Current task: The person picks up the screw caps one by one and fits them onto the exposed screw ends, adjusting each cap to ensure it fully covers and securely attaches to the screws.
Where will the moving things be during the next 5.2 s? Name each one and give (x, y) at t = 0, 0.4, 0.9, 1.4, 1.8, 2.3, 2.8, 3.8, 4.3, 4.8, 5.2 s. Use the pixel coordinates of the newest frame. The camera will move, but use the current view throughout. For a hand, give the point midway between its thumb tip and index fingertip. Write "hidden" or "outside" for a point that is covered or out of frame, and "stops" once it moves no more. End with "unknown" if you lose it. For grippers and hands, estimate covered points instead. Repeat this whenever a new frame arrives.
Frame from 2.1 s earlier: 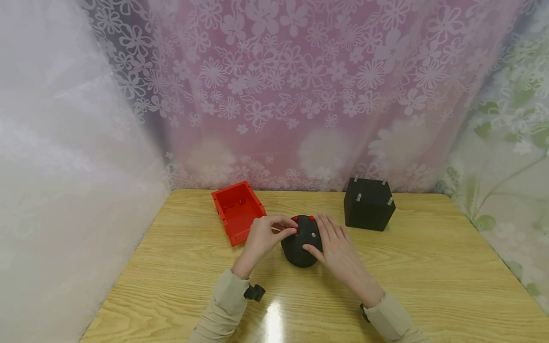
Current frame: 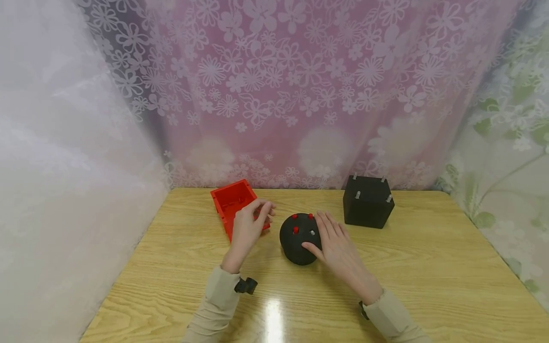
left hand: (280, 206) (267, 201) (254, 187) (250, 183) (249, 191) (250, 199) (247, 198) (247, 202) (249, 205) (254, 208) (256, 207)

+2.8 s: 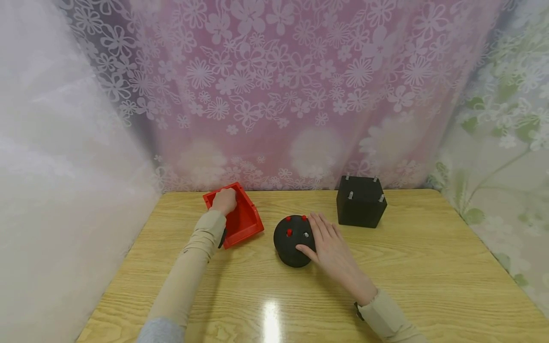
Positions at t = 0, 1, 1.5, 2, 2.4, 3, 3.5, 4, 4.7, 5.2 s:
red screw cap: hidden hidden hidden hidden hidden hidden (253, 217) (262, 219) (271, 217) (277, 218)
left hand: (240, 201) (240, 205) (242, 208) (247, 210) (249, 210) (253, 212) (260, 216) (267, 216) (276, 214) (283, 215)

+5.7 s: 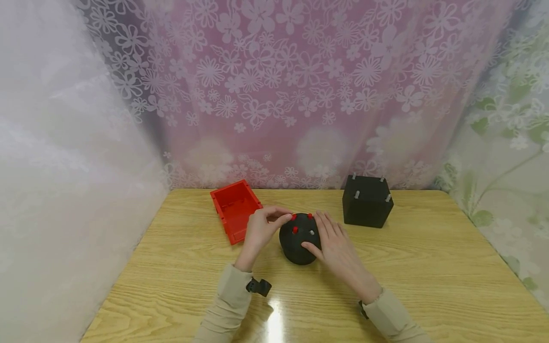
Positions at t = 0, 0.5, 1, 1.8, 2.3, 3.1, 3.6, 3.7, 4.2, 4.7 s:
red screw cap: (293, 216) (300, 220) (309, 224) (311, 229) (311, 230) (306, 228) stops
left hand: (297, 214) (306, 215) (315, 220) (319, 228) (318, 227) (302, 211) (294, 224) (296, 229) stops

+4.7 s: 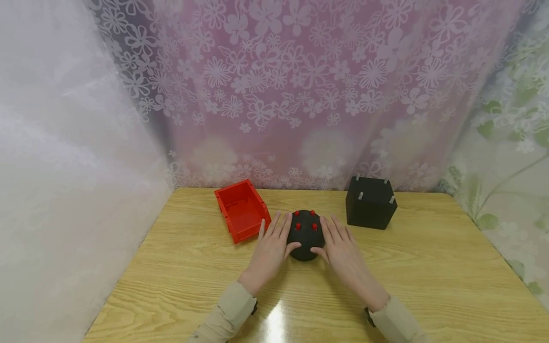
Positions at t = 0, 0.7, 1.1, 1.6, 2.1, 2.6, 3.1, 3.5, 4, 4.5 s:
black round block with screws: (305, 235) (304, 229) (304, 224) (303, 219) (303, 214) (303, 209) (304, 205) stops
left hand: (302, 229) (301, 222) (301, 217) (301, 212) unknown
right hand: (322, 234) (320, 226) (320, 222) (320, 217) (319, 211) (319, 207) (319, 203) (319, 201) (326, 203) (364, 191)

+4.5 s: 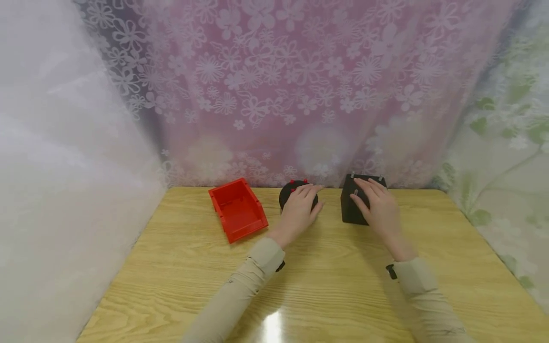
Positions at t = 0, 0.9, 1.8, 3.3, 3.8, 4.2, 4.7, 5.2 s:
black cube with screws: (366, 199) (366, 199) (367, 202) (363, 214) (362, 218) (359, 221) (358, 225) (354, 230)
left hand: (330, 193) (364, 191) (363, 193) (358, 205) (357, 209) (354, 212) (352, 218) unknown
right hand: (358, 189) (383, 196) (384, 199) (379, 212) (379, 216) (377, 219) (377, 224) (375, 228)

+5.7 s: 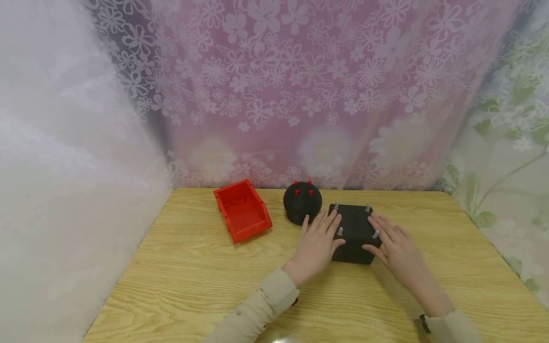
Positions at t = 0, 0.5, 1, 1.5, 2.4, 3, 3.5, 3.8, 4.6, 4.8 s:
black cube with screws: (353, 233) (347, 235) (340, 236) (331, 237) (315, 238) (307, 238) stops
right hand: (372, 232) (367, 233) (359, 235) (350, 235) (335, 238) (326, 236) (322, 235) stops

